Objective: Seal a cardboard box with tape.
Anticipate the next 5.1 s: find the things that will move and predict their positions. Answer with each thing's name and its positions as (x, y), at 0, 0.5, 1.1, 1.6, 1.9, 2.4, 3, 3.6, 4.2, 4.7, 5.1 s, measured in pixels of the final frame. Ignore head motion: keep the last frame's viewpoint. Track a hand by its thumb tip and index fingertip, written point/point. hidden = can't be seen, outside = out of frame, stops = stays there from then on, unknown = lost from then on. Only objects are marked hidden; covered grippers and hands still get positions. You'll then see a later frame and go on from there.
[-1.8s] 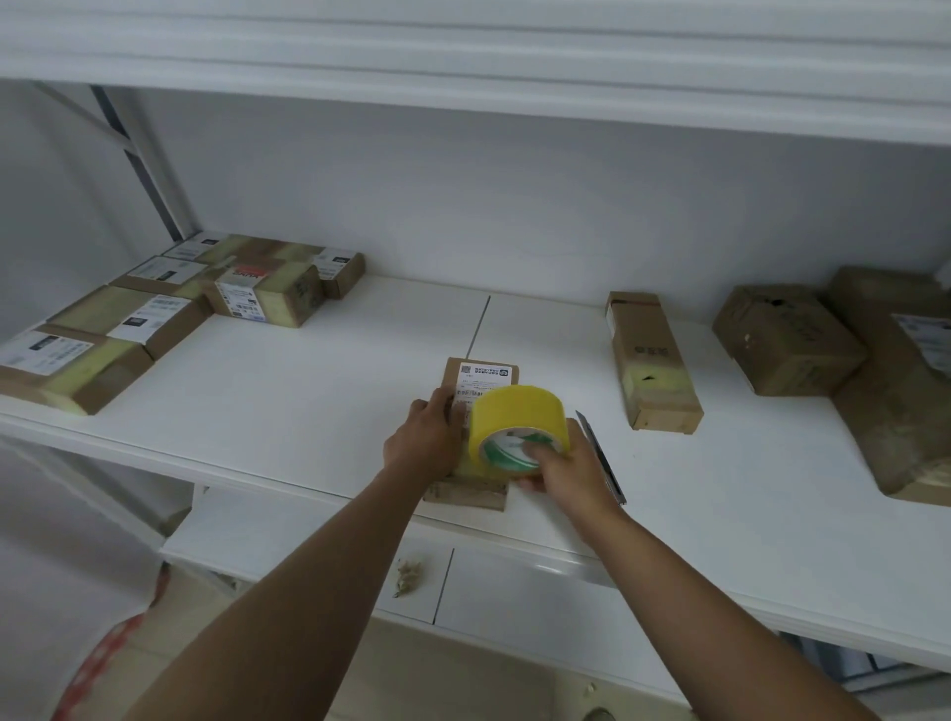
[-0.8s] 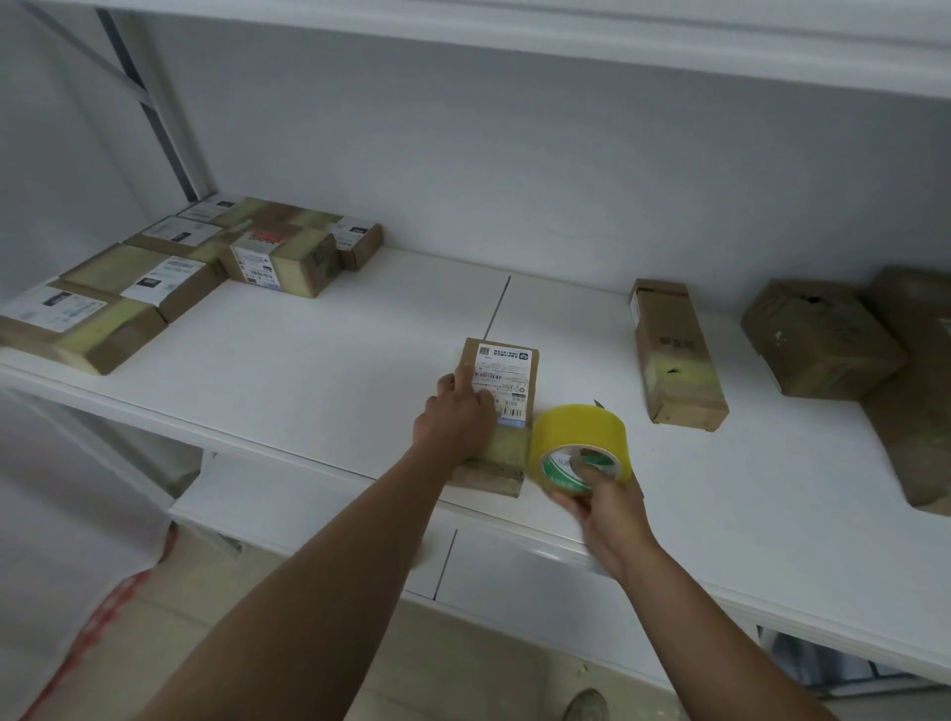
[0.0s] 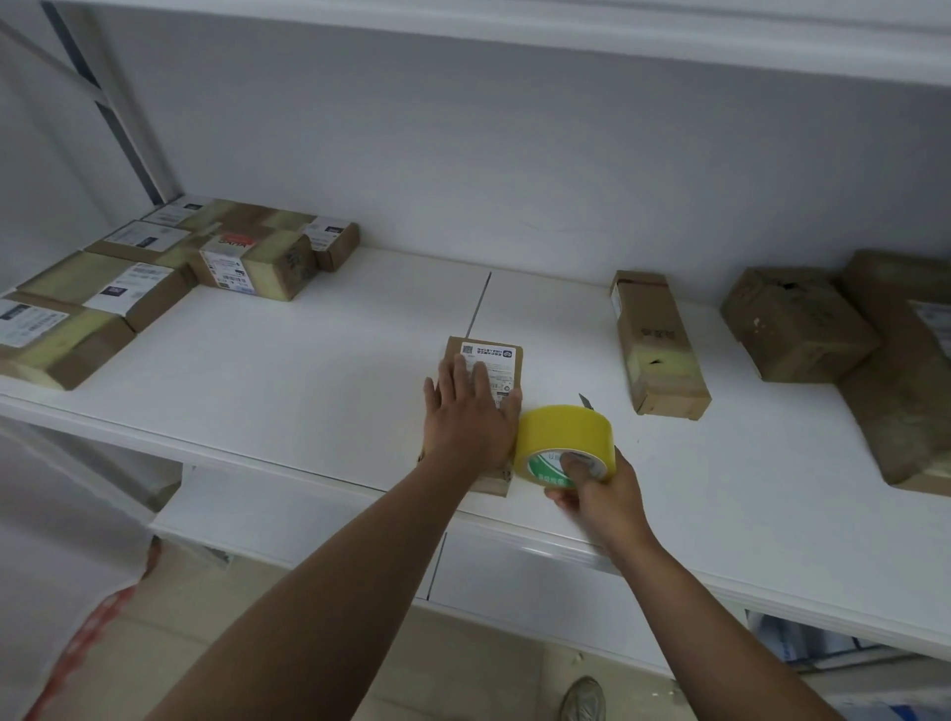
cardboard box with white shipping label and red print: (477, 410) (456, 397) stops
yellow tape roll: (565, 446) (536, 437) (564, 466) (609, 482) (617, 479) stops
slim metal utility knife: (587, 403) (587, 403) (587, 403) (587, 403) (587, 403) (593, 424) (631, 396) (635, 338) (552, 322) (542, 376) (534, 384)
left hand: (512, 389)/(476, 356) (495, 380)/(492, 351) (497, 391)/(489, 355) (535, 403)/(491, 355) (549, 438)/(486, 353) (548, 435)/(487, 351) (547, 427)/(489, 353) (547, 421)/(489, 353) (477, 383)/(476, 369) stops
right hand: (563, 455)/(576, 431) (524, 449)/(542, 439) (549, 473)/(579, 468) (595, 484)/(624, 466) (657, 490)/(636, 435) (620, 456)/(622, 456) (634, 418)/(627, 432) (645, 362)/(636, 350) (553, 338)/(546, 335) (532, 364)/(535, 385) (527, 375)/(523, 392)

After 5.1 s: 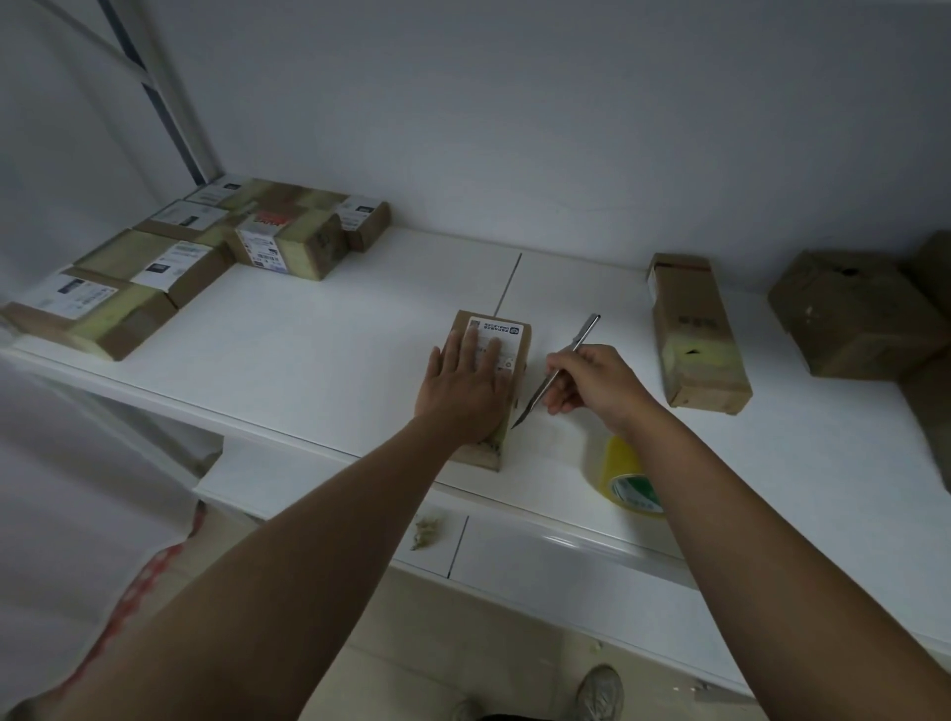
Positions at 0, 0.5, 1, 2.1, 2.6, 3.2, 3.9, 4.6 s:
slim metal utility knife: (557, 370) (556, 376) (555, 373) (574, 377) stops
left hand: (503, 368)/(490, 333) (504, 369)/(493, 334) (504, 369)/(493, 334) (507, 369)/(492, 333) (506, 369)/(492, 333) (510, 372)/(492, 333) (509, 372)/(489, 333) (523, 385)/(500, 356)
right hand: (550, 361)/(545, 379) (551, 368)/(546, 384) (545, 365)/(542, 380) (527, 400)/(527, 427) (537, 429)/(523, 429) (539, 436)/(538, 441) (516, 453)/(531, 414) (525, 441)/(538, 419)

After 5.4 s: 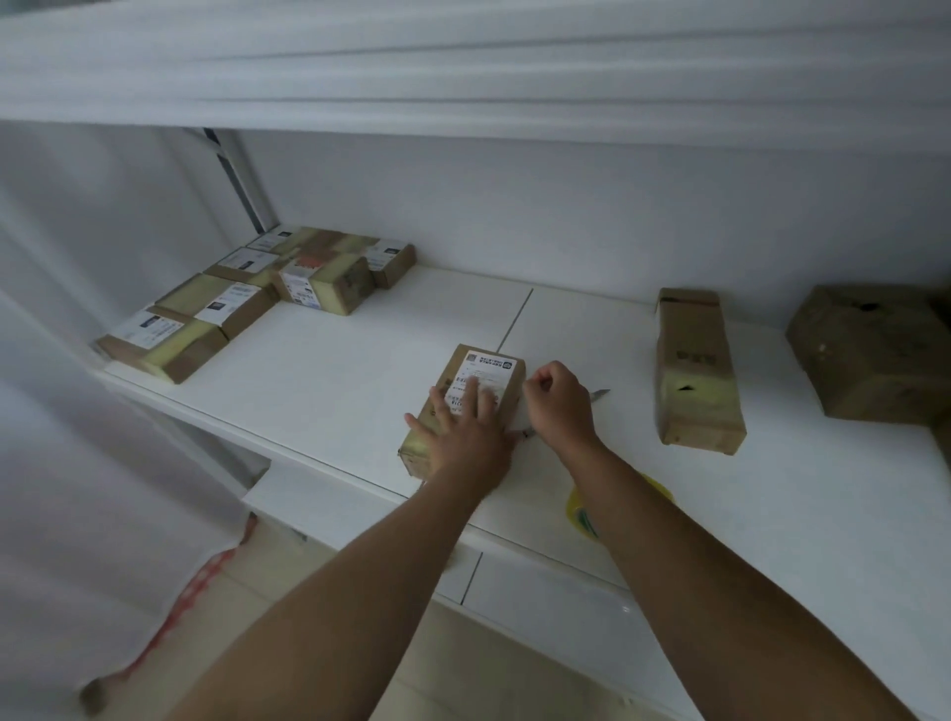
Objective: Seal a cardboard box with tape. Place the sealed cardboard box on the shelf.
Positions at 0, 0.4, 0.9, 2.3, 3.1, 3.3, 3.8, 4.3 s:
cardboard box with white shipping label and red print: (465, 409) (465, 414) (468, 414) (231, 360) (262, 309) (266, 305) (275, 309) (285, 307)
left hand: (516, 421)/(484, 386) (516, 411)/(465, 385) (494, 442)/(452, 394) (216, 357)/(223, 369) (198, 285)/(212, 291) (205, 287)/(228, 291) (237, 310)/(248, 289) (246, 309)/(251, 282)
right hand: (535, 382)/(531, 385) (526, 388)/(525, 393) (505, 389)/(510, 398) (249, 353)/(241, 356) (291, 301)/(293, 307) (298, 300)/(293, 315) (273, 306)/(314, 322) (290, 318)/(328, 319)

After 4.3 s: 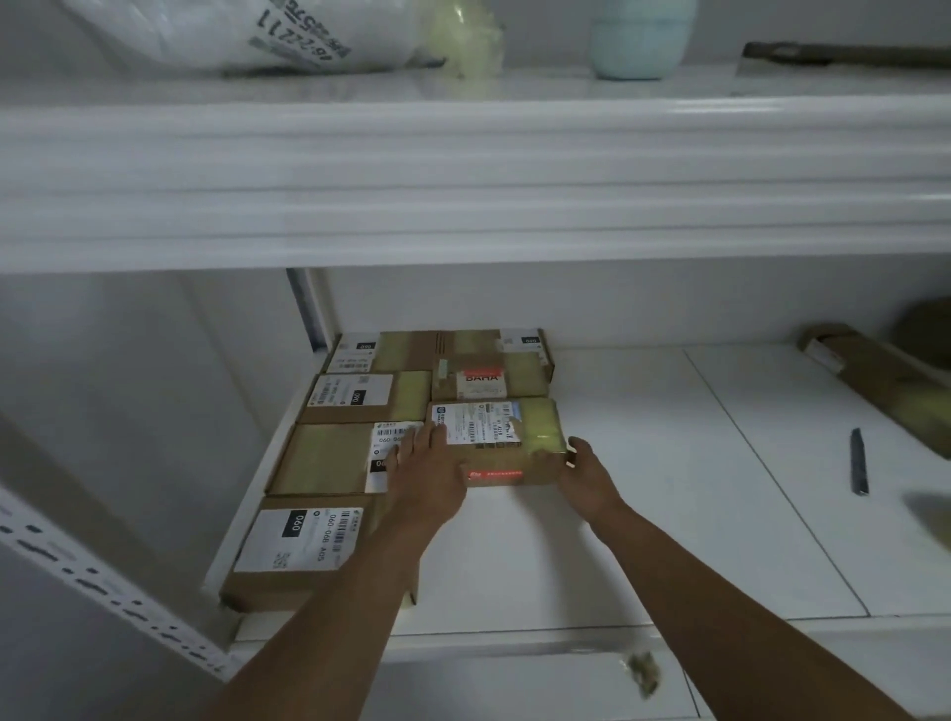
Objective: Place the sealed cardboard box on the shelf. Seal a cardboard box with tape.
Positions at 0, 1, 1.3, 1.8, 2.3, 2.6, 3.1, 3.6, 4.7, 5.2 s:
cardboard box with white shipping label and red print: (496, 439) (521, 443) stops
brown cardboard box marked HYNA: (927, 333) (927, 333) (927, 333) (927, 333) outside outside outside (892, 406) (758, 471) (819, 502)
left hand: (461, 457)/(437, 418) (914, 483)/(879, 455) (913, 441)/(882, 420) outside/(930, 397) outside outside outside outside (830, 500)/(804, 518) (888, 537)/(873, 562)
right hand: (543, 451)/(563, 438) outside outside outside outside outside outside outside outside outside

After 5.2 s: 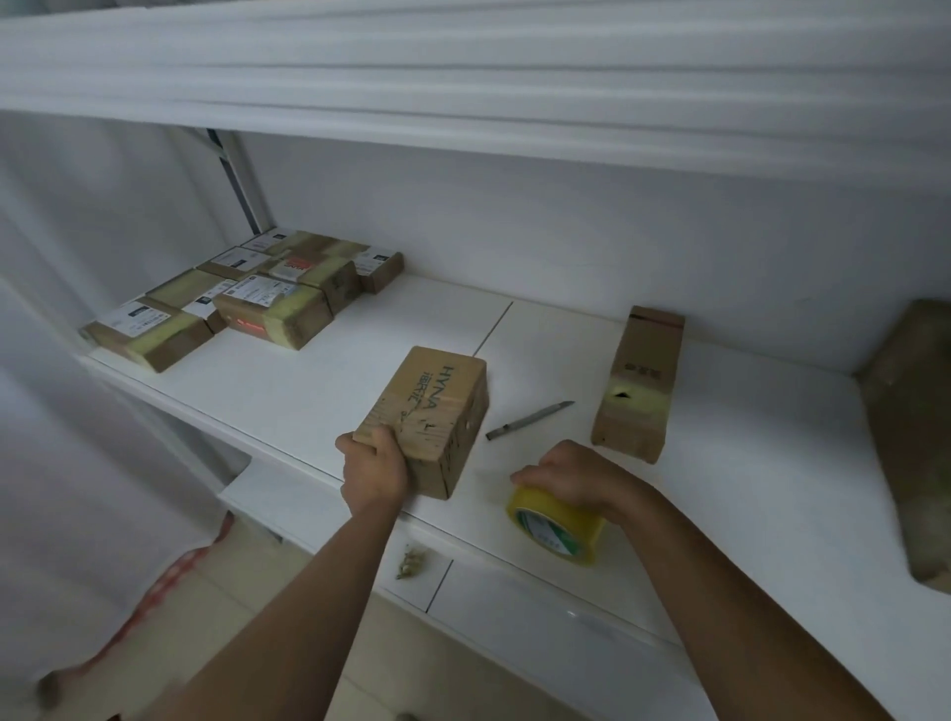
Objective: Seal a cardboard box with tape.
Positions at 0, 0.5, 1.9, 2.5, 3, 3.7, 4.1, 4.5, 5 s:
yellow tape roll: (554, 520) (556, 523) (659, 490) (565, 436) (488, 405) (476, 391) (467, 376) (482, 403) (483, 419)
left hand: (373, 426)/(365, 443) (484, 469)/(515, 452) (518, 435)/(561, 442) (448, 398)/(452, 402) (391, 372)/(401, 369) (381, 364)/(383, 376) (363, 338)/(371, 349) (374, 384)/(377, 399) (377, 391)/(379, 404)
right hand: (510, 473)/(545, 489) (510, 474)/(541, 494) (624, 458)/(672, 466) (546, 397)/(574, 416) (481, 370)/(505, 387) (464, 360)/(470, 375) (478, 384)/(474, 339) (508, 414)/(450, 377) (507, 419)/(451, 385)

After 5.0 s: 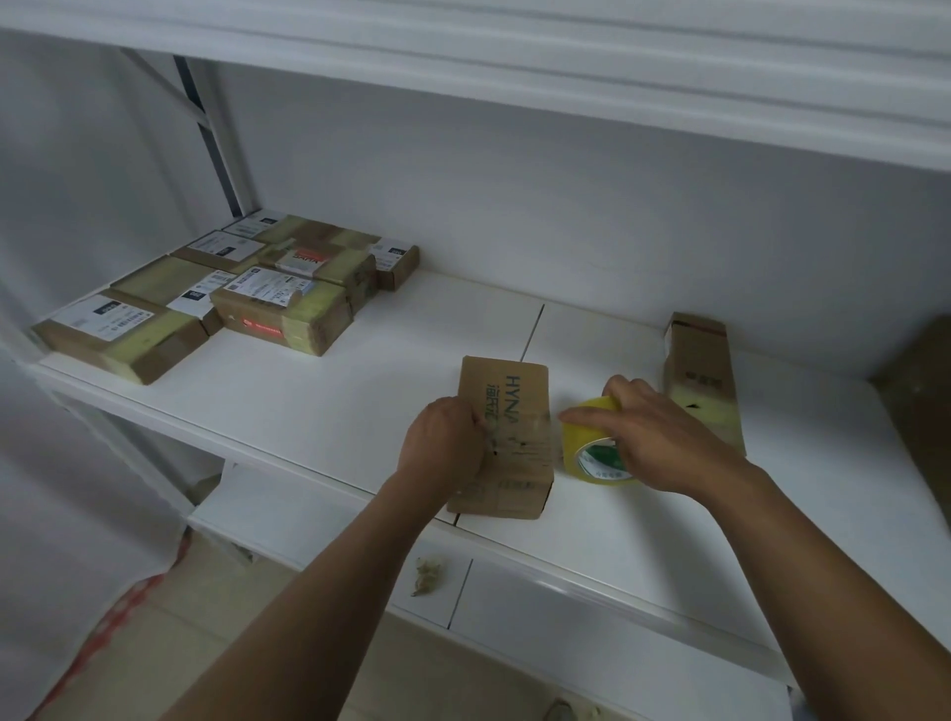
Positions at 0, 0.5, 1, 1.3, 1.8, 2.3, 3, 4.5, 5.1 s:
yellow tape roll: (599, 442) (603, 444) (606, 455) (603, 450) (599, 452) (599, 461) (591, 470) (494, 383) (496, 379)
brown cardboard box marked HYNA: (502, 436) (503, 436) (502, 438) (500, 437) (501, 435) (499, 436) (494, 434) (479, 436) (480, 434)
left hand: (468, 411)/(469, 426) (478, 416)/(477, 424) (482, 415)/(473, 427) (485, 421)/(475, 415) (522, 463)/(517, 430) (524, 498)/(511, 444) (538, 506)/(499, 441) (457, 427)/(451, 383) (465, 424)/(457, 389)
right hand: (620, 441)/(556, 405) (619, 449)/(561, 412) (625, 462)/(567, 423) (620, 458)/(568, 419) (615, 472)/(568, 429) (626, 472)/(573, 422) (610, 478)/(597, 408) (514, 399)/(529, 372) (510, 396)/(529, 372)

